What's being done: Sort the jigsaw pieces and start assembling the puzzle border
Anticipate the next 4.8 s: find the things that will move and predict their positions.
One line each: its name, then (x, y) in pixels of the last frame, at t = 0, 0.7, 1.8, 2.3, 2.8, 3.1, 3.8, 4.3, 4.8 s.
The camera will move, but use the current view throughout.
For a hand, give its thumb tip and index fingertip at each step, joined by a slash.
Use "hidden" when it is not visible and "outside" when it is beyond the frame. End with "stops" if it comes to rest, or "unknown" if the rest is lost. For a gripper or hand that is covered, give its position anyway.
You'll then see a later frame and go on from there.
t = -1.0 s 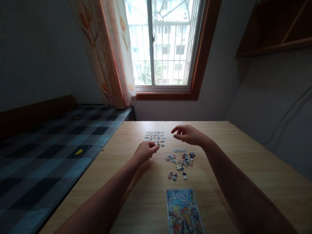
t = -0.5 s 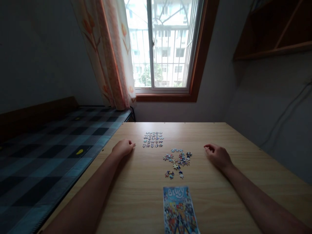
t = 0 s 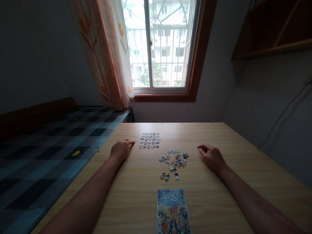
small jigsaw piece: (134, 143) (140, 134) stops
light blue jigsaw piece: (173, 151) (173, 151) (173, 151) (173, 151) (172, 143) (174, 135) (173, 133) stops
left hand: (131, 144)/(134, 143) (138, 135)/(140, 134) (132, 135)/(130, 135) (134, 136)/(131, 134) stops
right hand: (200, 149)/(198, 149) (198, 149)/(196, 150) (181, 145)/(175, 147) (175, 138)/(171, 145) (175, 139)/(171, 141) (176, 133)/(173, 135) (175, 133)/(172, 133) (174, 136)/(173, 137) (172, 150)/(169, 150)

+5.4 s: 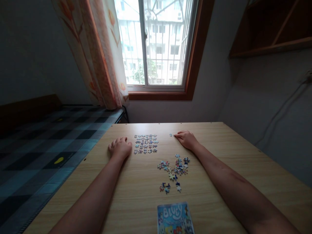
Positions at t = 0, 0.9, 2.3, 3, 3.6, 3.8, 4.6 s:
light blue jigsaw piece: (177, 156) (177, 156) (180, 136) (178, 135) stops
right hand: (176, 137)/(174, 137) (177, 136)/(174, 135) (181, 135)/(182, 135) (179, 135)/(177, 135) (179, 135)/(177, 135) (179, 136)/(177, 135) (180, 163)/(183, 157)

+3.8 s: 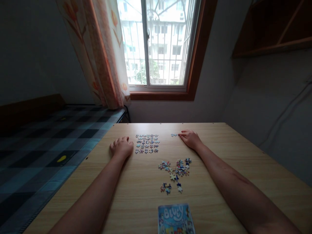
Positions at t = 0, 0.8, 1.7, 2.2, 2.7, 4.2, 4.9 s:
small jigsaw piece: hidden (180, 160) (180, 151) (186, 137) (183, 134) stops
light blue jigsaw piece: hidden hidden (180, 155) (180, 155) (180, 155) (185, 139) (185, 135)
right hand: (180, 136)/(178, 135) (181, 163)/(184, 157) (182, 154)/(182, 153) (186, 137)/(187, 134) (185, 135)/(184, 136) (185, 140)/(186, 140) (187, 134)/(187, 136)

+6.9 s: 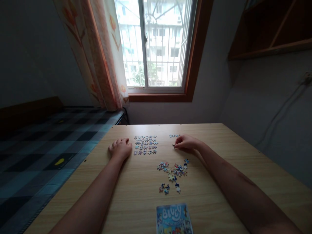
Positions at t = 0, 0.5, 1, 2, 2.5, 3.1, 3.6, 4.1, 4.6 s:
dark patterned jigsaw piece: (174, 146) (173, 144) (172, 140) stops
dark blue jigsaw piece: (187, 161) (187, 161) (187, 161) (185, 159) (178, 143) (175, 140) stops
left hand: (129, 143)/(128, 140) (129, 143)/(128, 140) (129, 143)/(128, 140) (130, 143)/(128, 140) (130, 143)/(128, 140) (130, 143)/(128, 140) (130, 143)/(128, 140) (129, 143)/(127, 140) (132, 143)/(134, 138)
right hand: (174, 148)/(176, 148) (175, 146)/(174, 145) (173, 140)/(172, 141) (187, 161)/(187, 154) (180, 143)/(178, 142) (177, 140)/(176, 140) (178, 135)/(177, 136) (177, 140)/(178, 143) (186, 165)/(183, 163)

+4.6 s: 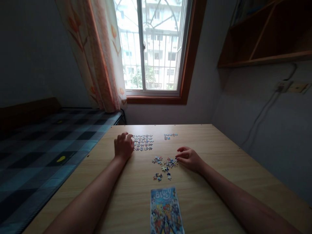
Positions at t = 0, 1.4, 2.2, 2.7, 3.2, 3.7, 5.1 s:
navy and white jigsaw piece: (176, 159) (173, 138) stops
multicoloured jigsaw piece: hidden hidden hidden hidden (161, 158) (170, 150) (176, 138)
left hand: (130, 141)/(132, 136) (147, 156)/(149, 156) (148, 158)/(151, 158) (148, 160)/(155, 158) (148, 163)/(157, 158) (154, 161)/(158, 156) (155, 161)/(158, 157)
right hand: (177, 159)/(175, 157) (174, 140)/(173, 140) (174, 139)/(172, 139) (166, 147)/(165, 148) (163, 159)/(160, 158) (172, 150)/(170, 150) (176, 138)/(175, 138)

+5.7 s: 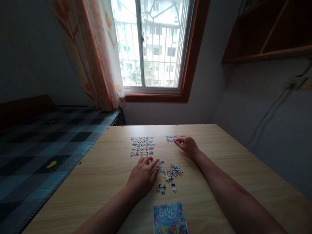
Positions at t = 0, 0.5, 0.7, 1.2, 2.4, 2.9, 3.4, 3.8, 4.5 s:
blue jigsaw piece: (162, 162) (166, 158) (181, 147) (183, 141) (181, 140) stops
pale jigsaw piece: hidden hidden hidden (157, 168) (157, 168) (157, 168) (157, 163) (156, 165) (169, 146)
left hand: (156, 168)/(159, 161) (148, 169)/(153, 170) (150, 169)/(156, 170) (152, 168)/(155, 168) (151, 168)/(156, 168) (149, 169)/(155, 170) (149, 169)/(157, 166) (147, 168)/(154, 168) (148, 169)/(154, 168)
right hand: (174, 141)/(174, 142) (170, 157)/(166, 158) (181, 147)/(179, 148) (183, 141)/(183, 142) (183, 141)/(181, 141) (185, 137)/(183, 137) (162, 159)/(157, 163) (161, 163)/(157, 165) (171, 146)/(168, 147)

